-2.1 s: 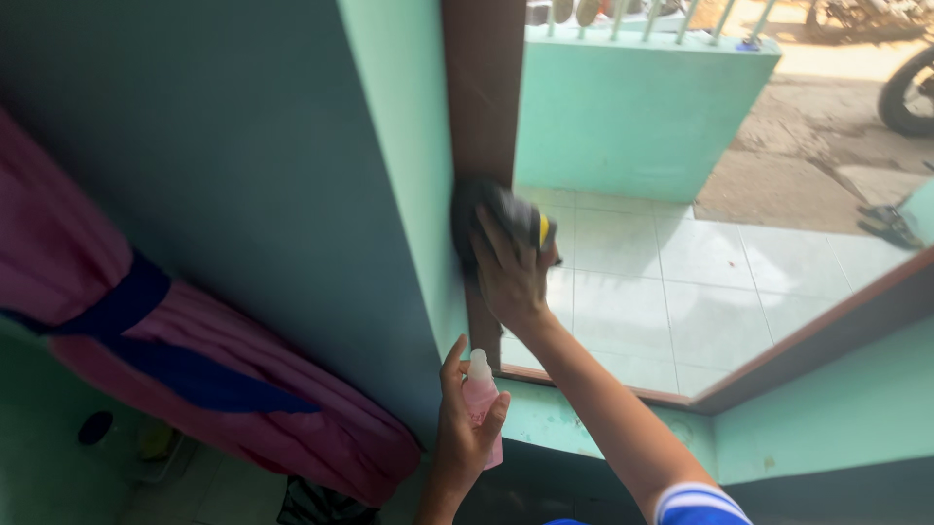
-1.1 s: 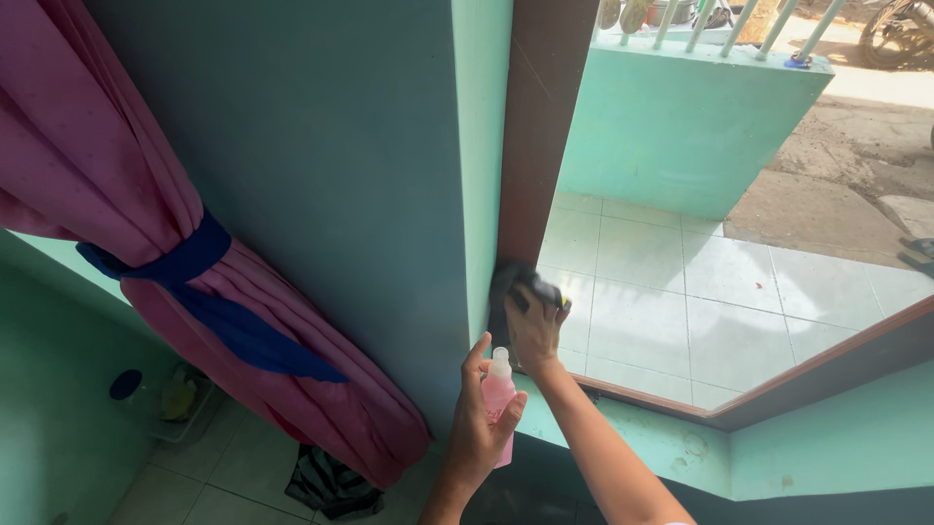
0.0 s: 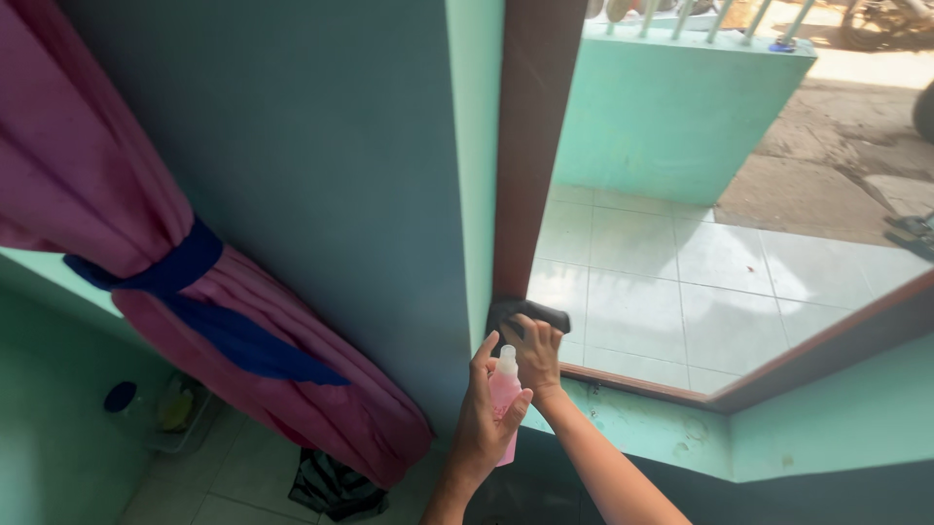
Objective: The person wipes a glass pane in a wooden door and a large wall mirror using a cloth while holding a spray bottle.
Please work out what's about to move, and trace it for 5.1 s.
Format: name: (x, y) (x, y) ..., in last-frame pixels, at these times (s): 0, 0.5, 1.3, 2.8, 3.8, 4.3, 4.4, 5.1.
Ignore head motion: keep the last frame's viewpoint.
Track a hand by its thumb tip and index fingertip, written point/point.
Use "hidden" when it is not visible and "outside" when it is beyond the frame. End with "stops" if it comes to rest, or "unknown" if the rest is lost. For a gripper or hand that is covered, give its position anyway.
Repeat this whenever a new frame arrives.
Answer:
gray and yellow cleaning cloth: (525, 316) (542, 293) (537, 347) (659, 391) (645, 389) (513, 474) (491, 468) (392, 371)
pink spray bottle: (505, 403) (505, 399) (514, 401) (523, 412) (531, 499) outside outside (245, 459)
left hand: (528, 390)/(493, 338) (531, 387)/(496, 332) (542, 392)/(510, 335) (550, 399)/(516, 343) (552, 478)/(498, 426) outside outside (259, 437)/(258, 408)
right hand: (505, 353)/(505, 328) (540, 305)/(531, 286) (526, 369)/(517, 354) (681, 394)/(709, 401) (647, 380)/(627, 366) (493, 483)/(487, 461) (478, 475)/(471, 454) (380, 369)/(376, 362)

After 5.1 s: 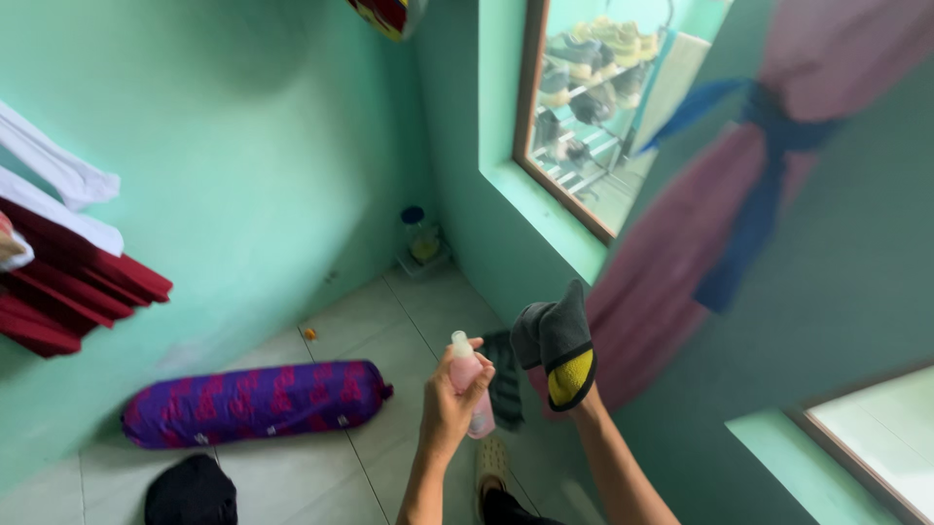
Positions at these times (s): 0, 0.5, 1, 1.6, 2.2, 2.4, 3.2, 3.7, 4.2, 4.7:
gray and yellow cleaning cloth: (558, 347) (507, 318) (505, 233) (464, 5) outside outside (414, 67) (418, 87) stops
pink spray bottle: (470, 384) (391, 299) (337, 234) (267, 156) (263, 124) (269, 126) (252, 72) (248, 5) (262, 15) (283, 50)
left hand: (492, 366)/(480, 342) (412, 285)/(410, 273) (357, 224)/(361, 214) (281, 148)/(295, 144) (275, 113)/(294, 116) (282, 117)/(300, 118) (265, 68)/(272, 31) (265, 11)/outside (278, 20)/outside (303, 57)/(295, 12)
right hand: (548, 342)/(541, 335) (509, 304)/(512, 306) (528, 217)/(518, 225) (440, 18)/(462, 7) (395, 2)/outside outside (401, 72)/(414, 57) (404, 89)/(416, 79) (403, 90)/(415, 82) (406, 84)/(418, 74)

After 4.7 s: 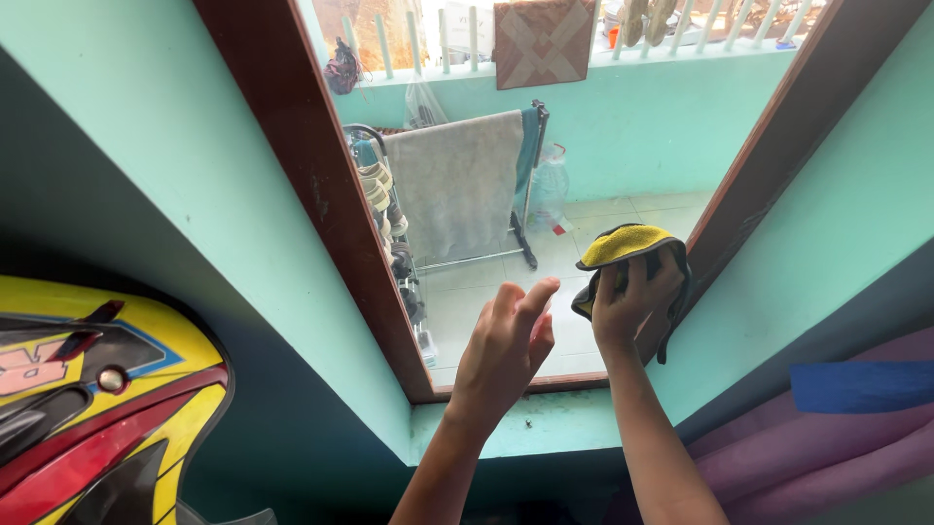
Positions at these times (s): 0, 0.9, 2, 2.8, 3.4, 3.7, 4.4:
gray and yellow cleaning cloth: (633, 252) (547, 255) (514, 263) (441, 262) (579, 278) (515, 242) (559, 333)
pink spray bottle: (536, 332) (418, 414) (420, 423) (424, 428) (433, 425) (443, 422) (443, 430)
left hand: (548, 321)/(550, 279) (434, 392)/(399, 354) (434, 398)/(406, 364) (437, 406)/(410, 372) (447, 402)/(421, 366) (456, 399)/(434, 367) (456, 410)/(432, 374)
right hand: (605, 260)/(625, 244) (525, 254)/(540, 233) (493, 273)/(503, 264) (417, 277)/(411, 258) (558, 280)/(597, 276) (495, 256)/(518, 227) (538, 328)/(551, 320)

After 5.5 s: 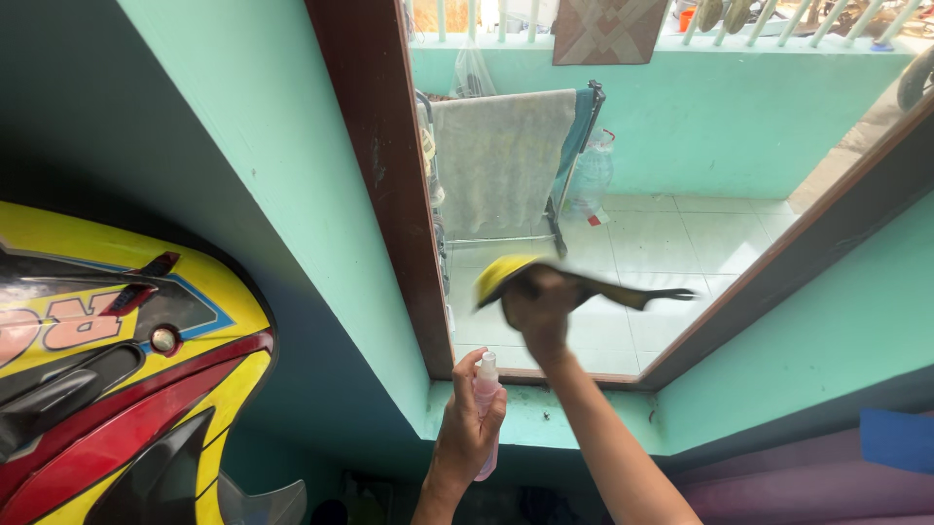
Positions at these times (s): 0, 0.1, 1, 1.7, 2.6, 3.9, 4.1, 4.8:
gray and yellow cleaning cloth: (537, 280) (508, 311) (495, 351) (511, 301) (573, 290) (562, 348) (626, 307) (546, 293)
pink spray bottle: (486, 408) (485, 410) (473, 413) (516, 361) (645, 400) (691, 420) (692, 404) (637, 361)
left hand: (501, 389)/(481, 352) (502, 390)/(480, 352) (467, 378)/(473, 370) (511, 342)/(522, 328) (566, 307)/(579, 290) (589, 362)/(608, 348) (625, 327)/(651, 308) (534, 311)/(544, 295)
right hand: (513, 287)/(521, 275) (495, 334)/(481, 320) (486, 360)/(488, 349) (503, 382)/(525, 329) (633, 399)/(685, 365) (672, 415)/(726, 387) (672, 402)/(729, 376) (614, 362)/(665, 328)

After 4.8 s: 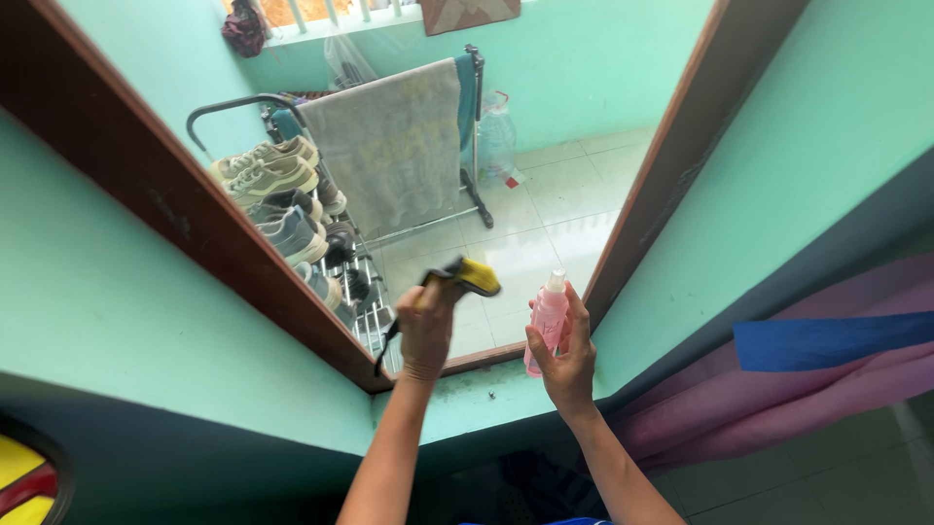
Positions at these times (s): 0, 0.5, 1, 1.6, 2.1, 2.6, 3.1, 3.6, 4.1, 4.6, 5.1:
gray and yellow cleaning cloth: (457, 279) (420, 313) (402, 348) (404, 365) (409, 341) (410, 309) (424, 368) (514, 343) (471, 350) (539, 295) (509, 339)
pink spray bottle: (547, 324) (526, 329) (523, 333) (516, 345) (498, 337) (533, 333) (552, 342) (577, 343) (578, 345) (630, 347) (619, 357)
left hand: (451, 299)/(454, 282) (409, 322)/(417, 307) (392, 348)/(391, 337) (404, 361)/(377, 357) (412, 342)/(394, 337) (413, 319)/(395, 312) (408, 360)/(409, 359) (482, 331)/(498, 320) (443, 333)/(459, 322) (516, 300)/(519, 290) (523, 354)/(534, 334)
right hand: (527, 331)/(565, 286) (506, 337)/(540, 287) (505, 343)/(535, 293) (498, 356)/(526, 307) (480, 350)/(510, 299) (513, 342)/(549, 294) (534, 350)/(568, 307) (559, 349)/(594, 308) (559, 351)/(593, 310) (609, 355)/(655, 311) (600, 363)/(641, 321)

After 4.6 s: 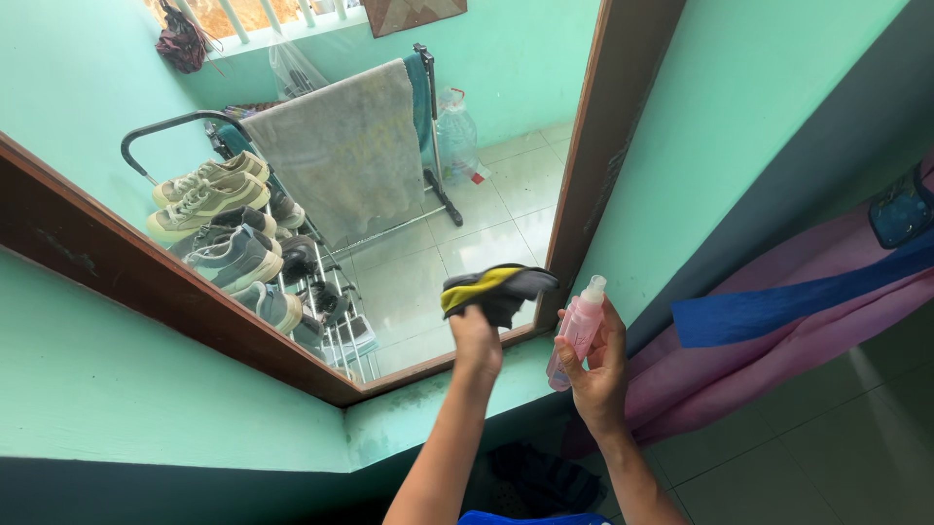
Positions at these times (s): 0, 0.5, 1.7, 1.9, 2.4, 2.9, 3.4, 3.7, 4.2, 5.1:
gray and yellow cleaning cloth: (496, 289) (474, 335) (511, 264) (559, 187) (534, 288) (489, 291) (466, 285) (395, 281) (345, 306) (274, 291)
pink spray bottle: (576, 332) (569, 343) (595, 338) (601, 335) (597, 342) (593, 340) (554, 336) (512, 331) (477, 344) (418, 353)
left hand: (474, 297)/(477, 286) (489, 348)/(499, 328) (521, 275)/(535, 248) (555, 202)/(578, 168) (542, 305)/(555, 281) (501, 304)/(515, 282) (479, 291)/(494, 268) (396, 288)/(398, 265) (349, 307)/(344, 284) (292, 306)/(259, 288)
right hand: (557, 343)/(597, 295) (552, 351)/(587, 305) (575, 348)/(612, 300) (579, 346)/(621, 297) (578, 351)/(616, 303) (574, 347)/(610, 303) (537, 344)/(573, 296) (495, 343)/(528, 291) (458, 357)/(484, 303) (403, 371)/(422, 307)

